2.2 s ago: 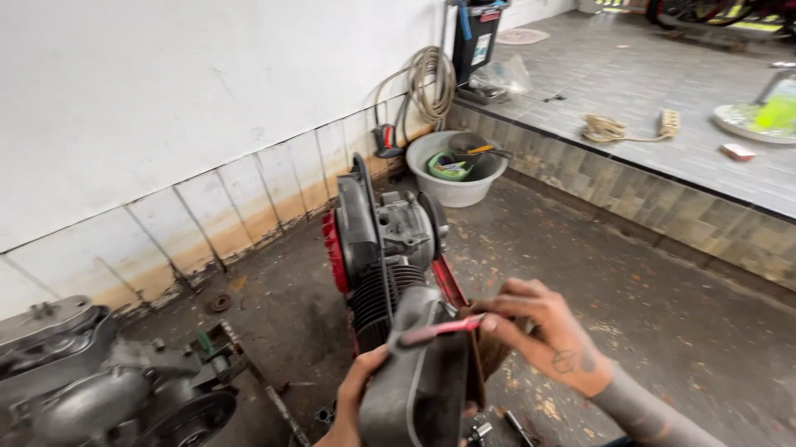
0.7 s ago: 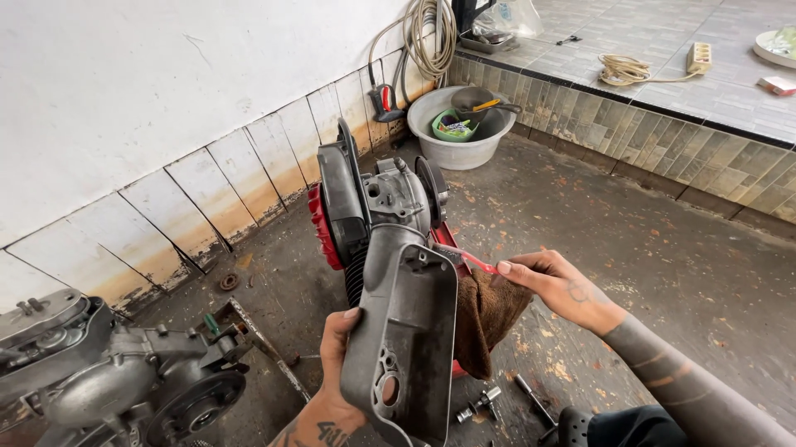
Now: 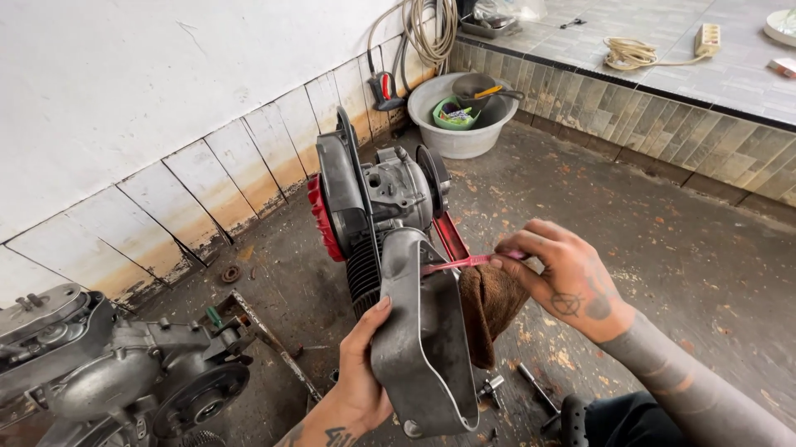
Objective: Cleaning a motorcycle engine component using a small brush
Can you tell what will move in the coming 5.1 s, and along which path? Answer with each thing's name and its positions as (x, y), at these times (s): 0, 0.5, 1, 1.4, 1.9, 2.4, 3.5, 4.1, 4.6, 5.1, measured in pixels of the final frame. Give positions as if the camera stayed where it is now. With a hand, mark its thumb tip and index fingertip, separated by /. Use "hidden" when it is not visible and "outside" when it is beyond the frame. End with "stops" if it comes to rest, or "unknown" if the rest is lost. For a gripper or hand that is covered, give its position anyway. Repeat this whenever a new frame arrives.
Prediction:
gray metal carburetor air box: (420, 335) (414, 327) (411, 322) (405, 324) (369, 304) (365, 315) (349, 317) (356, 317) (356, 317) (367, 318)
red toothbrush: (473, 261) (455, 279) (446, 290) (438, 284) (432, 300) (450, 324) (443, 325) (440, 328) (446, 319) (449, 333)
left hand: (381, 307)/(413, 304) (402, 315)/(399, 282) (389, 309)/(391, 278) (378, 302)/(403, 300) (352, 295)/(361, 277) (339, 304)/(357, 299) (305, 309)/(322, 298) (308, 302)/(328, 289) (311, 301)/(328, 287) (328, 300)/(341, 289)
right hand: (501, 266)/(500, 254) (484, 288)/(479, 286) (471, 297)/(466, 292) (464, 297)/(464, 298) (470, 304)/(467, 295) (489, 318)/(497, 313) (490, 326)/(494, 321) (493, 325)/(499, 327) (492, 319)/(505, 320) (498, 324)/(516, 324)

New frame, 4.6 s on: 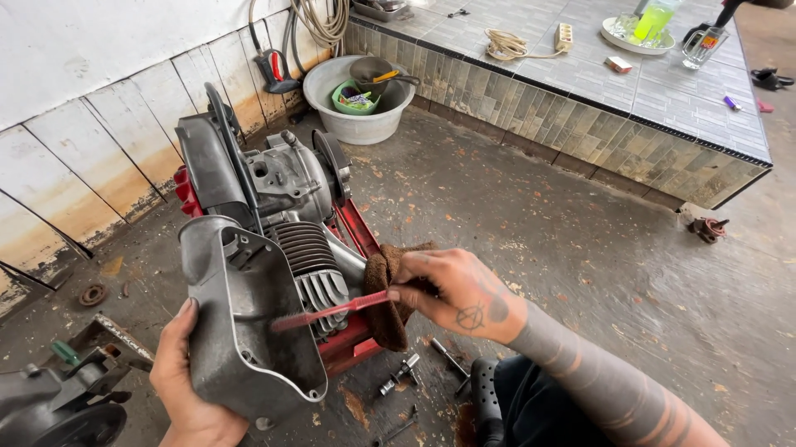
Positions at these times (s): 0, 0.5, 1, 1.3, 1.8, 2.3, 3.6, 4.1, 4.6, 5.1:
gray metal carburetor air box: (247, 320) (260, 320) (259, 316) (255, 318) (263, 321) (287, 339) (267, 333) (262, 337) (255, 332) (273, 333)
red toothbrush: (343, 308) (347, 322) (354, 334) (353, 339) (357, 322) (360, 294) (328, 315) (318, 340) (312, 359) (331, 353)
left hand: (185, 311)/(210, 292) (207, 307)/(226, 292) (211, 307)/(234, 296) (202, 308)/(240, 294) (217, 309)/(256, 296) (252, 325)/(284, 302) (248, 366)/(239, 325) (229, 361)/(240, 331) (207, 337)/(227, 326) (225, 335)/(251, 331)
right hand: (391, 301)/(404, 299) (397, 305)/(413, 302) (405, 306)/(420, 303) (406, 312)/(423, 306) (404, 303)/(413, 299) (405, 281)/(402, 270) (384, 324)/(389, 315) (379, 353)/(379, 342) (375, 365)/(373, 353) (394, 353)/(389, 341)

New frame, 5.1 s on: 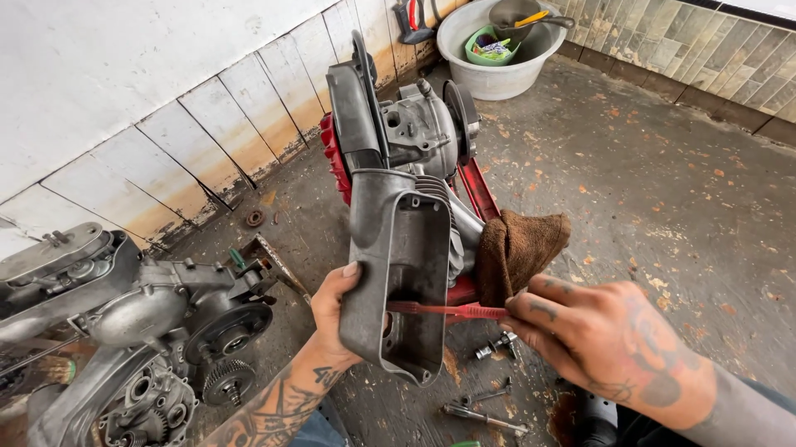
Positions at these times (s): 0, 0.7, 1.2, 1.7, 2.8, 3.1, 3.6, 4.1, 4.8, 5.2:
gray metal carburetor air box: (396, 278) (363, 254) (373, 263) (380, 279) (420, 312) (416, 306) (414, 299) (419, 295) (404, 298) (418, 307)
red toothbrush: (454, 310) (424, 306) (427, 305) (420, 307) (462, 285) (493, 260) (484, 253) (483, 243) (482, 279) (511, 306)
left hand: (356, 272)/(377, 273) (312, 265)/(342, 252) (378, 304)/(323, 263) (385, 321)/(336, 255) (387, 268)/(415, 284) (391, 265)/(420, 278) (391, 260)/(419, 275) (397, 264)/(427, 275) (382, 276)/(412, 254) (401, 302)/(416, 248)
right hand: (521, 326)/(516, 312) (516, 382)/(469, 313) (516, 363)/(477, 304) (505, 357)/(473, 307) (531, 300)/(501, 267) (553, 266)/(537, 244) (542, 254)/(529, 235) (537, 245)/(526, 225) (550, 278)/(532, 257) (570, 310)/(555, 296)

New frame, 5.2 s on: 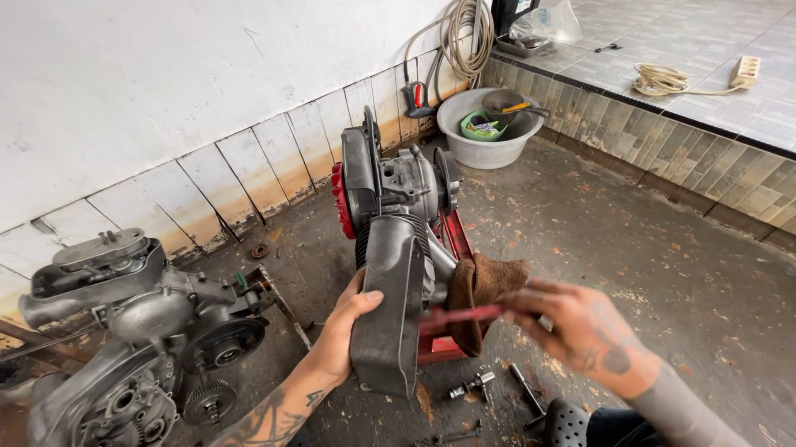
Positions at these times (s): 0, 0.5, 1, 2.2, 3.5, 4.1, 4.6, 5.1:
gray metal carburetor air box: (391, 308) (420, 331) (402, 354) (293, 278) (403, 302) (445, 303) (481, 358) (469, 361)
red toothbrush: (465, 314) (507, 358) (613, 361) (401, 325) (506, 304) (563, 274) (593, 269) (584, 263)
left hand: (376, 298)/(394, 264) (400, 327)/(415, 284) (351, 348)/(386, 331) (260, 299)/(276, 269) (408, 325)/(353, 287) (352, 315)/(352, 273) (397, 367)/(433, 325) (455, 382)/(480, 358)
right hand: (510, 319)/(500, 308) (543, 362)/(538, 355) (670, 413)/(649, 408) (419, 354)/(414, 346) (500, 341)/(482, 329) (535, 297)/(520, 291) (548, 304)/(558, 314) (554, 302)/(529, 307)

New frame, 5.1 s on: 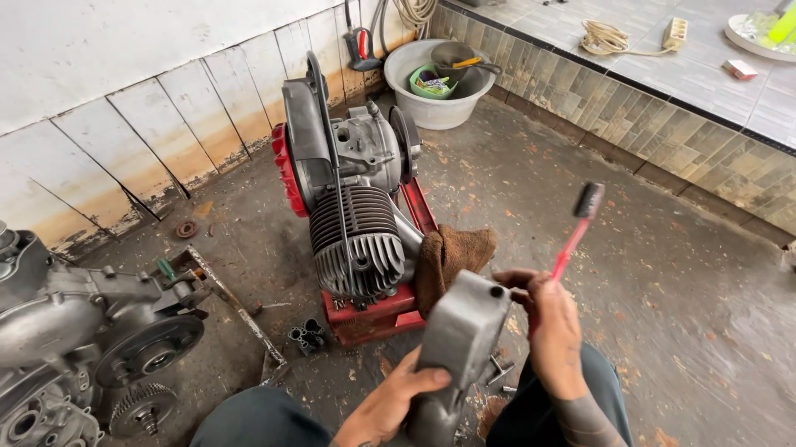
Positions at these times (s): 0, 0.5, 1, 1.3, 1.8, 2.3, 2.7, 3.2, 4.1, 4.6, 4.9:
gray metal carburetor air box: (458, 350) (401, 341) (415, 356) (428, 360) (433, 359) (435, 359) (427, 353) (419, 351) (404, 352) stops
red toothbrush: (572, 242) (500, 312) (475, 358) (501, 327) (476, 355) (502, 310) (482, 334) (479, 329) (471, 336) (457, 361) (451, 359)
left hand: (448, 378)/(465, 343) (367, 352)/(414, 325) (383, 350)/(418, 340) (390, 362)/(421, 357) (397, 361)/(426, 356) (400, 359)/(428, 356) (389, 353)/(418, 347) (385, 348)/(418, 339) (369, 344)/(409, 323) (368, 343)/(419, 330) (373, 339)/(414, 325)
right hand: (541, 283)/(515, 289) (502, 347)/(484, 323) (506, 371)/(502, 372) (522, 352)/(520, 356) (506, 360)/(504, 366) (519, 338)/(516, 341) (503, 351)/(502, 358) (499, 355)/(501, 365) (494, 361)/(493, 367) (485, 369)/(486, 376) (483, 367)/(483, 369)

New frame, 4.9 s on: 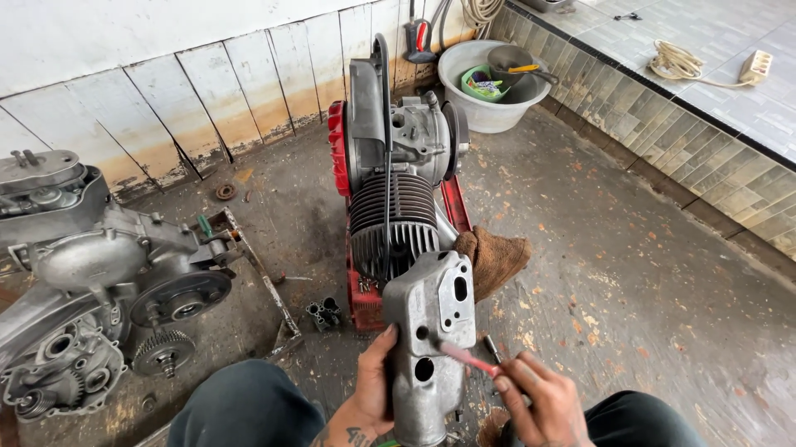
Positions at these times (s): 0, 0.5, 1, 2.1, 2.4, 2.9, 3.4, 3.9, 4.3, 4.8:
gray metal carburetor air box: (429, 343) (423, 339) (426, 341) (443, 354) (447, 355) (439, 346) (429, 341) (415, 337) (417, 340) (435, 347)
red toothbrush: (470, 360) (488, 335) (493, 339) (520, 316) (516, 314) (516, 309) (480, 333) (474, 339) (487, 335) (491, 342)
left hand: (398, 326)/(438, 319) (389, 322)/(448, 321) (388, 324)/(457, 324) (410, 346)/(441, 350) (425, 351)/(450, 362) (414, 349)/(437, 341) (410, 340)/(433, 338) (388, 329)/(421, 304) (387, 332)/(426, 305) (417, 355)/(440, 337)
right hand: (503, 374)/(500, 376) (508, 361)/(507, 363) (510, 361)/(507, 365) (532, 345)/(533, 363) (526, 344)/(527, 362) (529, 338)/(531, 363) (504, 351)/(504, 366) (498, 356)/(500, 362) (504, 354)/(502, 360) (512, 356)/(510, 364)

